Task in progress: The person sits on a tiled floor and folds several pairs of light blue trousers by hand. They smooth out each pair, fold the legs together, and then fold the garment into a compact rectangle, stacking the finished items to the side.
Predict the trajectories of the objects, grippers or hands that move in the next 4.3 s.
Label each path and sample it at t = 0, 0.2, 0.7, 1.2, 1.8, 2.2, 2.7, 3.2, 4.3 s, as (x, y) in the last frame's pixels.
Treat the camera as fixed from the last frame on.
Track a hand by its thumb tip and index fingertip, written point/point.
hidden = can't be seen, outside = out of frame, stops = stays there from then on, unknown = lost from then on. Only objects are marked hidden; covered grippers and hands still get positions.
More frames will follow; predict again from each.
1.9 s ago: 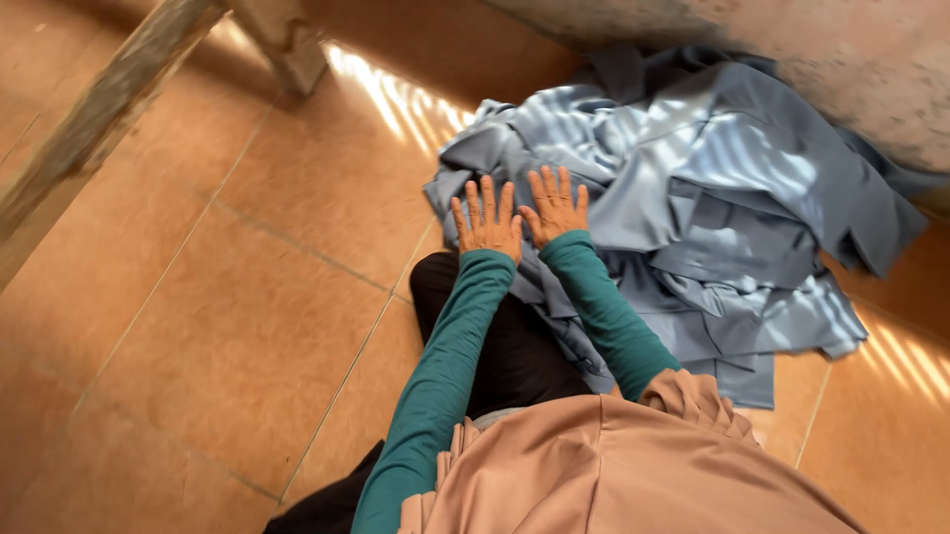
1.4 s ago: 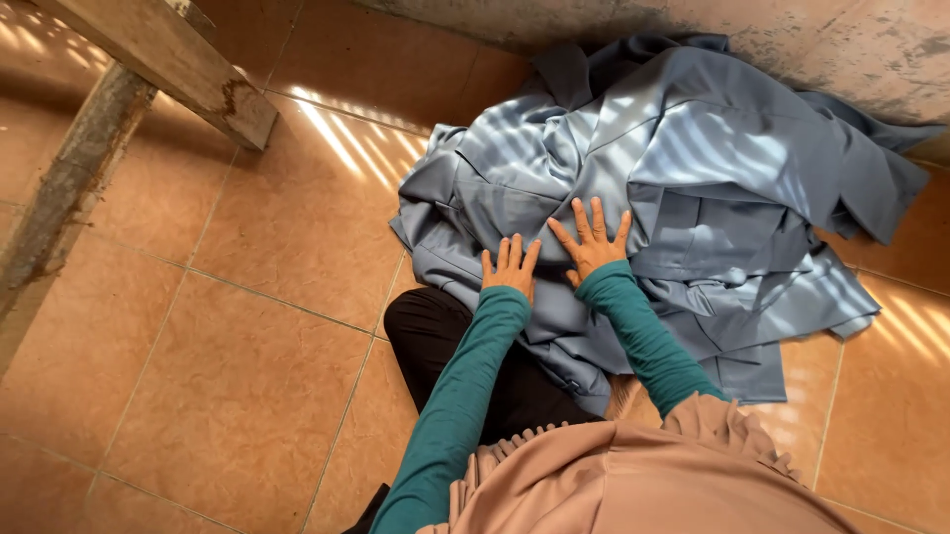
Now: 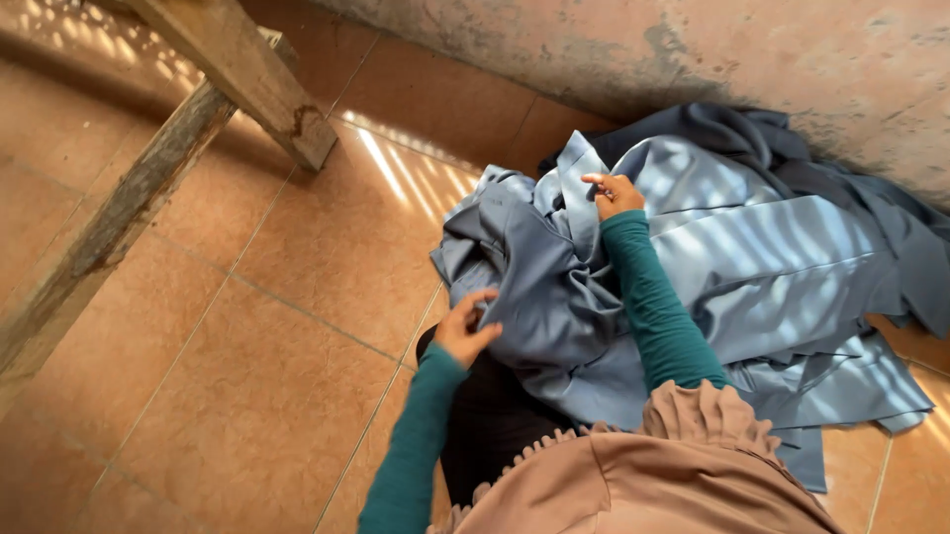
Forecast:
light blue trousers: (653, 267) (631, 268) (632, 276) (553, 262) (560, 277) (565, 297) (573, 283) (555, 288) (515, 254)
left hand: (502, 326)/(497, 291) (448, 353)/(456, 338) (436, 281)/(436, 287) (322, 345)/(324, 354) (353, 377)/(352, 388) (335, 378)/(339, 392) (352, 350)/(298, 366) (315, 309)/(267, 320) (290, 332)/(235, 345)
right hand: (596, 193)/(584, 176) (561, 220)/(553, 181) (530, 211)/(546, 176) (387, 339)/(373, 332) (462, 314)/(455, 310) (469, 366)/(463, 368) (497, 326)/(499, 330) (559, 293)/(549, 278) (511, 303)/(513, 298)

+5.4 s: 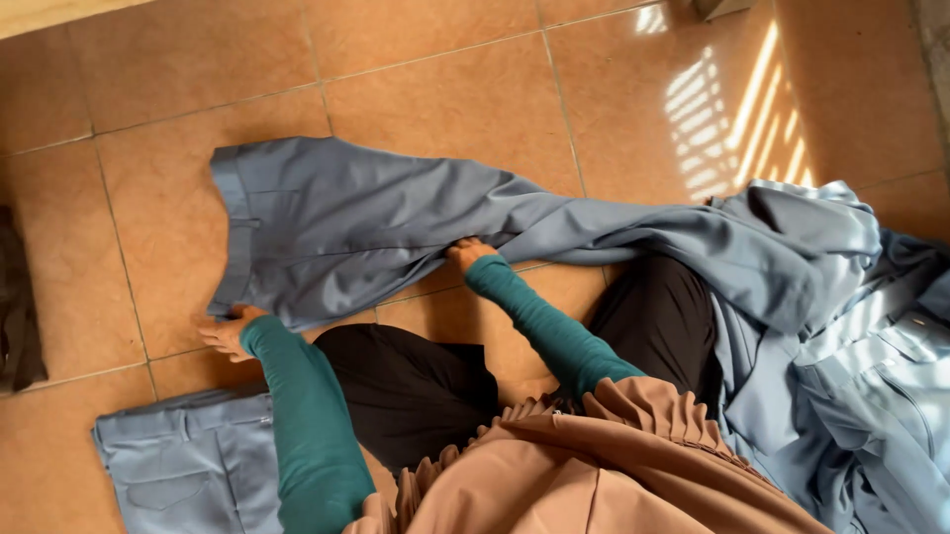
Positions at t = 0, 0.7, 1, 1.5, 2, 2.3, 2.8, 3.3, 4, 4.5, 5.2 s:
light blue trousers: (482, 211) (453, 223) (400, 233) (365, 242) (345, 237) (351, 238) (357, 247) (371, 236) (379, 239) (396, 237) (370, 241)
left hand: (241, 307)/(203, 319) (385, 280)/(386, 263) (317, 274)/(318, 265) (314, 281)/(289, 249) (441, 204)/(422, 198) (486, 264)/(473, 259) (499, 225)/(470, 222) (499, 298)/(510, 293) (564, 200)/(556, 190) (599, 225)/(618, 223) (541, 246)/(551, 238)
right hand: (451, 258)/(452, 254) (461, 271)/(461, 261) (508, 252)/(509, 252) (526, 224)/(500, 214) (565, 254)/(563, 247) (565, 285)/(566, 281) (568, 285)/(568, 283) (570, 287)/(565, 284) (610, 257)/(615, 259) (648, 239)/(650, 236) (660, 253)/(659, 244)

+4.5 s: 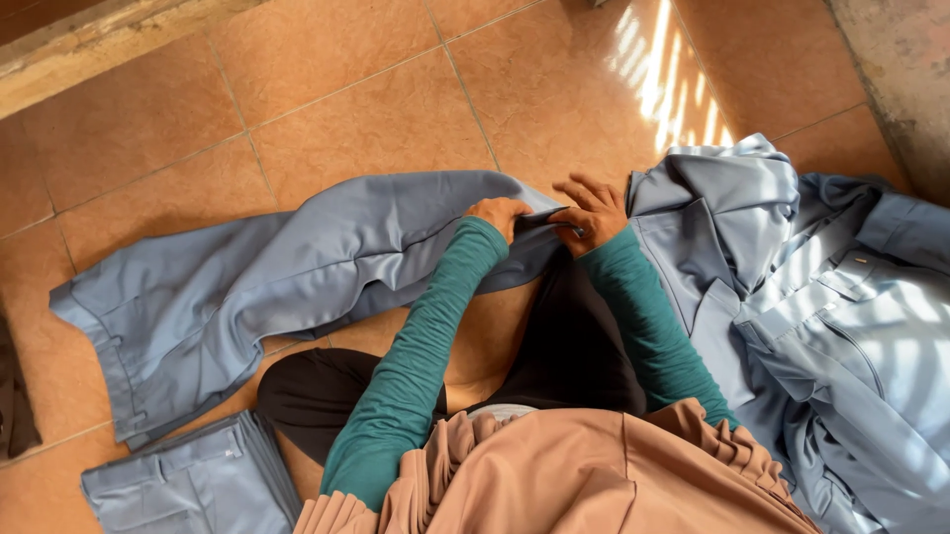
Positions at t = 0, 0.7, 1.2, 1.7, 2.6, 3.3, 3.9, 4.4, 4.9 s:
light blue trousers: (312, 260) (306, 267) (318, 269) (321, 266) (309, 272) (285, 264) (340, 257) (340, 264) (313, 256)
left hand: (513, 217)/(532, 211) (470, 245)/(478, 237) (417, 281)/(423, 283) (449, 301)/(443, 298) (424, 302)/(427, 304) (334, 253)/(324, 230) (391, 288)/(393, 285) (454, 302)/(458, 297) (460, 261)/(434, 247)
right hand: (554, 223)/(553, 220) (585, 233)/(580, 225) (618, 232)/(607, 220) (622, 229)/(613, 214) (613, 196)/(605, 178) (575, 115)/(566, 84) (628, 193)/(605, 182) (588, 182)/(592, 180) (553, 115)/(540, 86)

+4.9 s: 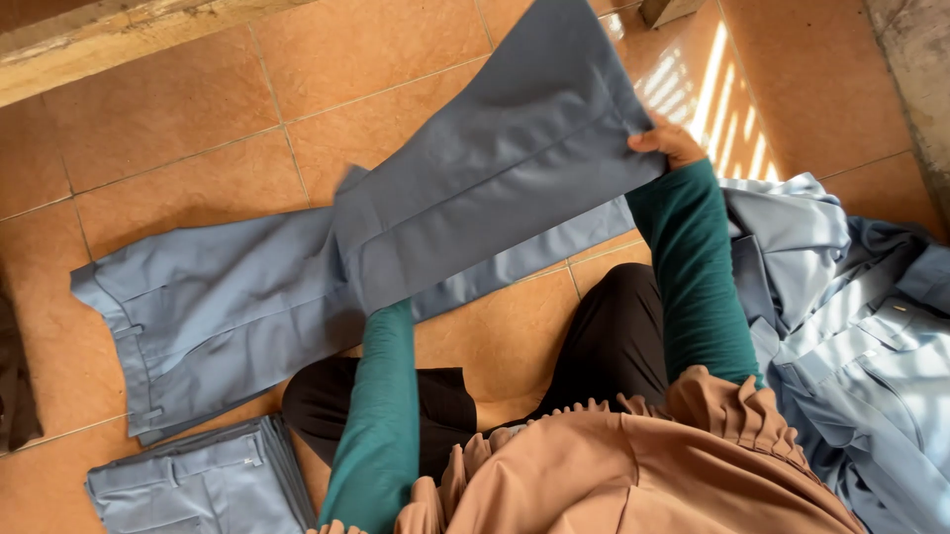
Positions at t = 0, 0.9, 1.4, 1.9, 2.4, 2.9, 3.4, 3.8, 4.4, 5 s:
light blue trousers: (356, 267) (371, 270) (371, 273) (421, 259) (454, 259) (390, 269) (385, 269) (384, 268) (396, 262) (465, 248)
left hand: (501, 280)/(471, 262) (412, 317)/(439, 331) (450, 310)/(448, 311) (499, 295)/(490, 268) (524, 291)/(525, 277) (409, 287)/(391, 278) (406, 315)/(386, 297) (410, 312)/(394, 288) (427, 311)/(424, 287) (520, 367)/(512, 326)
right hand: (628, 146)/(612, 113) (614, 207)/(627, 199) (596, 211)/(613, 199) (706, 179)/(713, 180) (658, 139)/(666, 114) (518, 246)/(519, 227) (560, 241)/(568, 229) (553, 237)/(575, 243) (575, 237)/(595, 231) (525, 203)/(536, 168)

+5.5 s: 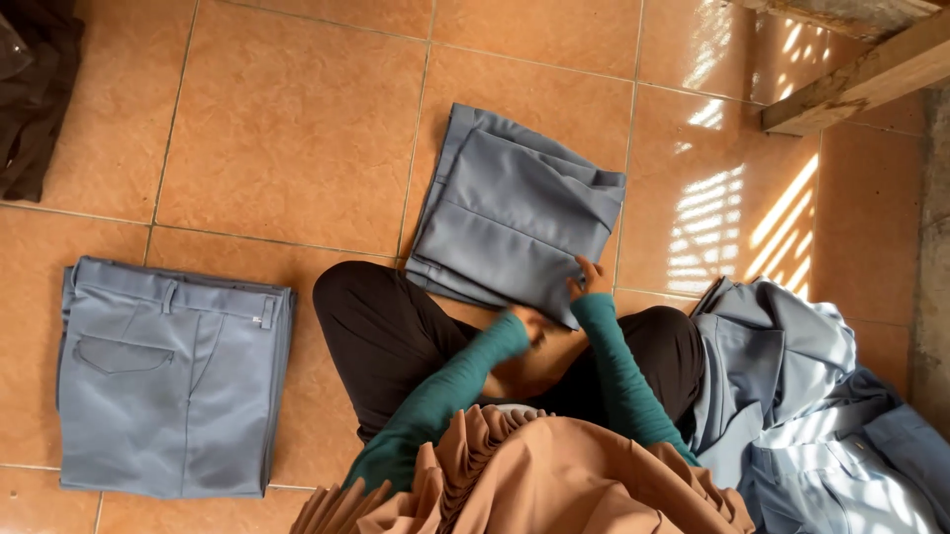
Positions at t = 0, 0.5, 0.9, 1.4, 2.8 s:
light blue trousers: (515, 212) (521, 220) (506, 224) (513, 214) (545, 213)
left hand: (429, 409)/(420, 385) (439, 238)/(433, 212) (530, 211)/(534, 200) (588, 210)/(588, 201) (501, 162)/(480, 130)
right hand: (567, 278)/(576, 256) (578, 297)/(599, 274) (568, 298)/(584, 284) (572, 292)/(576, 289) (597, 282)/(617, 264)

